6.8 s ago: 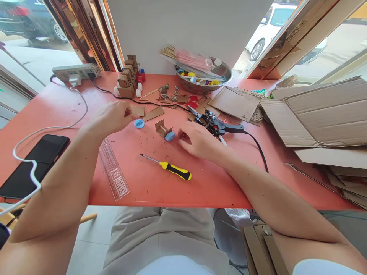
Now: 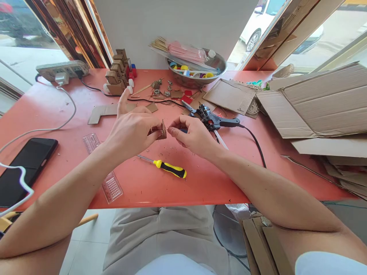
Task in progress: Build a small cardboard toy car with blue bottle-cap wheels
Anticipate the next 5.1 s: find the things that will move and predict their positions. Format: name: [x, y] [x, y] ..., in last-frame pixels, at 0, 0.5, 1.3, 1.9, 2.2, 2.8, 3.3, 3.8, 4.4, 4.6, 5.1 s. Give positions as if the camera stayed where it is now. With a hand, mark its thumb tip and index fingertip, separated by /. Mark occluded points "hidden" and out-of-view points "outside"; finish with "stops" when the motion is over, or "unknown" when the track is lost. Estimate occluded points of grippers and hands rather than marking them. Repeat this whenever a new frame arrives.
blue bottle cap: [183, 129] [184, 128] [184, 129] [171, 128] [173, 126] [167, 127] stops
left hand: [159, 128]/[163, 139] [158, 127]/[163, 137] [154, 126]/[159, 136] [154, 127]/[157, 138] [150, 123]/[155, 135] [154, 124]/[155, 139] [155, 126]/[155, 140] [152, 123]/[156, 136] [158, 122]/[154, 138] [158, 120]/[151, 136] [157, 121]/[154, 135]
right hand: [164, 129]/[171, 132] [165, 128]/[172, 130] [160, 130]/[172, 130] [166, 133]/[162, 130] [168, 129]/[162, 127] [160, 137]/[164, 122] [159, 138]/[165, 129] [160, 132]/[160, 123] [161, 134]/[159, 128] [163, 134]/[157, 129] [164, 129]/[156, 126]

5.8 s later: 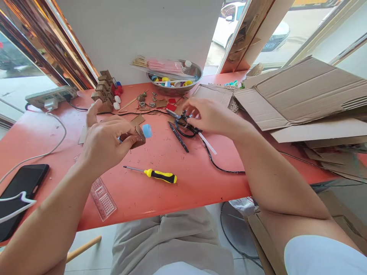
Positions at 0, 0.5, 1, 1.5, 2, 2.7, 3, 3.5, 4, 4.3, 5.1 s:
black hot glue gun: [188, 122] [194, 122] [204, 89] [173, 103] [172, 107] [173, 108] [172, 108] [174, 107] [174, 107] [174, 107] [176, 105]
small cardboard chassis with axle: [138, 137] [127, 129] [126, 128] [121, 125] stops
blue bottle cap: [119, 139] [113, 136] [107, 132] [102, 129] [99, 131] stops
blue bottle cap: [147, 131] [135, 120] [134, 122] [130, 117] stops
left hand: [136, 131]/[134, 144] [125, 123]/[124, 133] [123, 123]/[120, 133] [118, 118]/[116, 130] [118, 117]/[117, 131] [118, 118]/[120, 132] [116, 119]/[118, 130] [117, 118]/[120, 131] [117, 117]/[120, 132] [116, 117]/[118, 129] [120, 118]/[120, 133]
right hand: [184, 123]/[174, 112] [209, 127]/[196, 120] [192, 105]/[195, 103] [168, 113]/[169, 128] [164, 117]/[173, 130] [160, 118]/[171, 130] [163, 118]/[175, 130] [166, 115]/[174, 129] [167, 116]/[176, 129] [159, 119]/[172, 129] [160, 119]/[173, 127]

